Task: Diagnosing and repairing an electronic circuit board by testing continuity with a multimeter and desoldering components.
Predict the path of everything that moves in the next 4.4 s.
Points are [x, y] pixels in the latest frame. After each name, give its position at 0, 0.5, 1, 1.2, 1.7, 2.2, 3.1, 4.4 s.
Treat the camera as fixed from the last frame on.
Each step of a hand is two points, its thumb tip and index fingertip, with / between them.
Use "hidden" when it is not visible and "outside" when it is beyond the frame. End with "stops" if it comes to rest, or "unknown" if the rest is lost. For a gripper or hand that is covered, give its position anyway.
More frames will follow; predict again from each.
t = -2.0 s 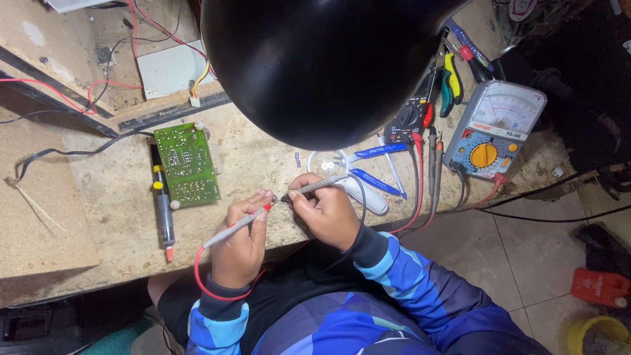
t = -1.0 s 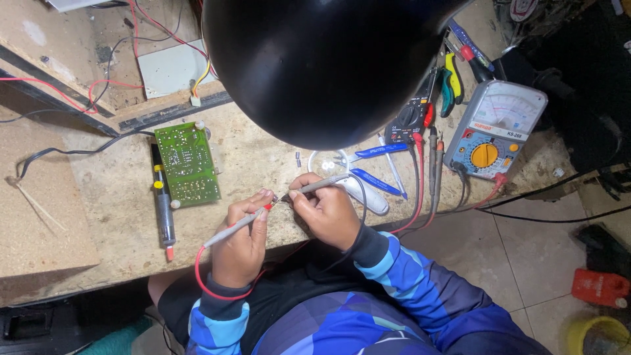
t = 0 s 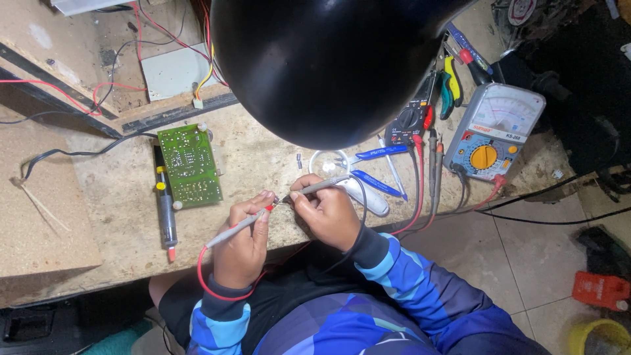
grey test probe with red tip and lead: [242, 226] [242, 225] [240, 225] [241, 225] [241, 225] [240, 225] [241, 232] [229, 233]
small dark capacitor: [276, 200] [276, 199] [276, 199] [276, 199] [276, 198] [275, 199] [266, 203] [260, 207]
left hand: [267, 212]/[263, 213] [267, 211]/[263, 212] [267, 212]/[262, 213] [266, 212]/[263, 213] [267, 211]/[263, 212] [266, 211]/[263, 212] [262, 216]/[255, 217] [253, 219]/[250, 220]

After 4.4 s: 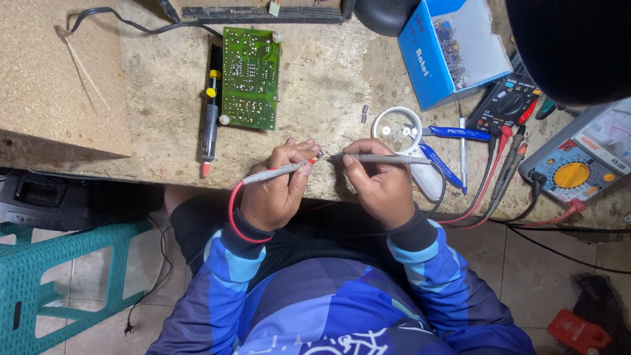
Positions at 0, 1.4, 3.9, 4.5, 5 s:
grey test probe with red tip and lead: [280, 171] [287, 171] hidden [264, 181] [293, 177]
small dark capacitor: [320, 153] [320, 152] hidden hidden [340, 153]
right hand: [347, 156]/[345, 150] [347, 152]/[344, 148] [374, 152]/[384, 161] [365, 157]/[366, 173] [364, 157]/[359, 159]

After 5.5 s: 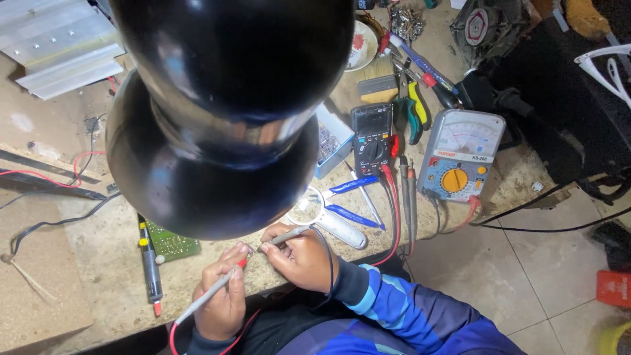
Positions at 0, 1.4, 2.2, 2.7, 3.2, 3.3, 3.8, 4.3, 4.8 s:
grey test probe with red tip and lead: [212, 291] [213, 291] [213, 291] [213, 290] [213, 290] [213, 289] [244, 276] [274, 256] [286, 185]
grey test probe with black tip and lead: [284, 237] [285, 236] [284, 236] [284, 236] [284, 235] [284, 235] [305, 246] [296, 268] [309, 204]
left hand: [237, 271]/[237, 262] [238, 270]/[238, 260] [237, 271]/[237, 260] [238, 271]/[238, 260] [238, 271]/[238, 259] [237, 271]/[237, 261] [245, 267]/[240, 257] [253, 256]/[250, 241] [254, 238]/[256, 241]
right hand: [265, 247]/[265, 249] [264, 247]/[266, 249] [264, 247]/[266, 250] [265, 247]/[267, 250] [264, 247]/[266, 249] [264, 247]/[264, 247] [263, 253]/[254, 240] [251, 283]/[235, 264] [281, 214]/[273, 211]

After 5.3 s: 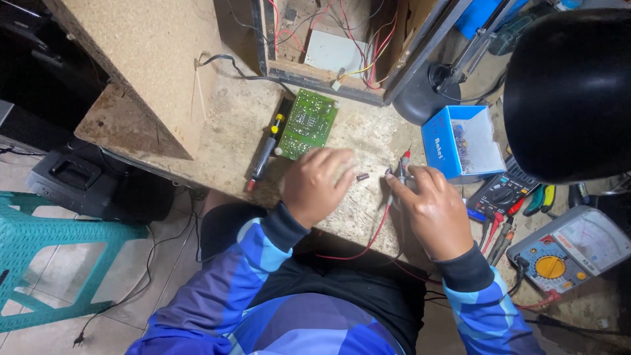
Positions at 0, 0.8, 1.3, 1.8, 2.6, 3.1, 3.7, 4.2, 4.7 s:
desoldering pump with yellow buttons: [268, 143] [268, 143] [268, 143] [276, 143] [241, 158] [214, 208] [181, 216] [163, 199] [229, 205]
soldering iron with dark handle: hidden hidden hidden hidden hidden hidden [403, 180] [406, 180] [357, 194]
left hand: [353, 168]/[352, 157] [306, 163]/[292, 133] [286, 125]/[268, 100] [276, 160]/[266, 144] [242, 183]/[233, 161] [224, 212]/[232, 191] [188, 218]/[206, 212] [112, 195]/[160, 182] [234, 194]/[244, 226]
right hand: [408, 191]/[391, 181] [369, 199]/[366, 193] [358, 210]/[359, 200] outside/[614, 300] outside outside [413, 203]/[421, 180] [410, 195]/[421, 179] [349, 195]/[357, 194]

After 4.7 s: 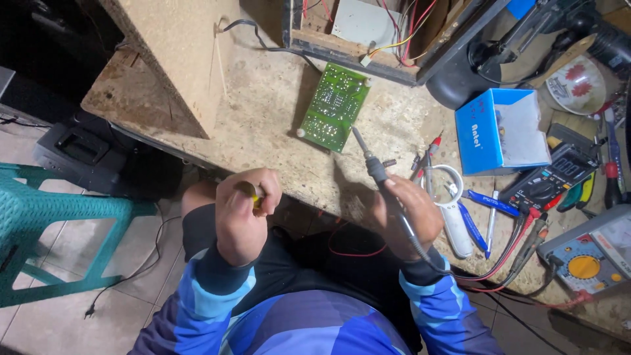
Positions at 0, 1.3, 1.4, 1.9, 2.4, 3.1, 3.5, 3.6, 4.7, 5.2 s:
desoldering pump with yellow buttons: [252, 195] [300, 75] [300, 75] [296, 78] [293, 78] [264, 124] [268, 119] [270, 120] [281, 118] [288, 133]
soldering iron with dark handle: [385, 185] [377, 192] [377, 192] [378, 192] [380, 188] [420, 142] [418, 144] [417, 144] [417, 145] [421, 139]
left hand: [257, 183]/[266, 217] [310, 74]/[314, 68] [311, 76]/[313, 70] [307, 78]/[309, 72] [305, 77]/[308, 72] [269, 121]/[264, 111] [273, 117]/[267, 106] [274, 116]/[270, 105] [284, 113]/[284, 106] [257, 135]/[303, 148]
right hand: [376, 185]/[386, 185] [372, 193]/[378, 189] [371, 192]/[379, 188] [374, 192]/[379, 188] [377, 190]/[381, 186] [429, 132]/[420, 142] [430, 134]/[422, 143] [430, 134]/[421, 142] [426, 137]/[419, 146] [433, 132]/[427, 140]

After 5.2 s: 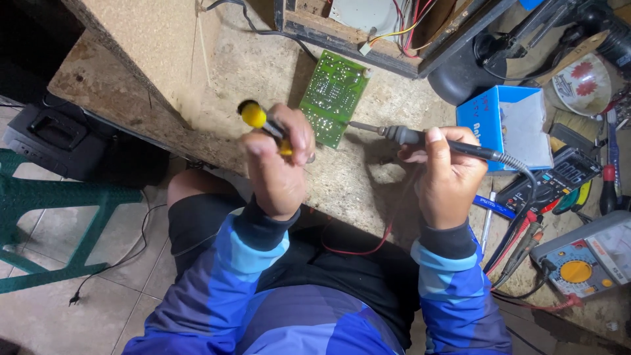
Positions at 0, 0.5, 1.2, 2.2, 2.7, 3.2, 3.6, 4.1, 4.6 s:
desoldering pump with yellow buttons: [278, 135] [252, 126] [266, 117] [271, 121] [254, 74] [240, 93] stops
soldering iron with dark handle: [422, 139] [413, 141] [415, 140] [427, 144] [624, 285] outside outside hidden hidden
green circuit board: [332, 99] [332, 99] [332, 99] [332, 99] [332, 99] [332, 99] [332, 99] [337, 92] [322, 110]
left hand: [243, 135]/[295, 149] [252, 126]/[258, 109] [271, 109]/[266, 97] [272, 128]/[289, 152] [264, 97]/[250, 60] [345, 123]/[302, 56] [357, 129]/[313, 54] [352, 118]/[312, 42] [324, 118]/[291, 65]
right hand: [435, 132]/[428, 140] [423, 132]/[414, 140] [423, 131]/[414, 139] [436, 136]/[429, 142] outside/[611, 286] outside outside outside [371, 183]/[367, 172]

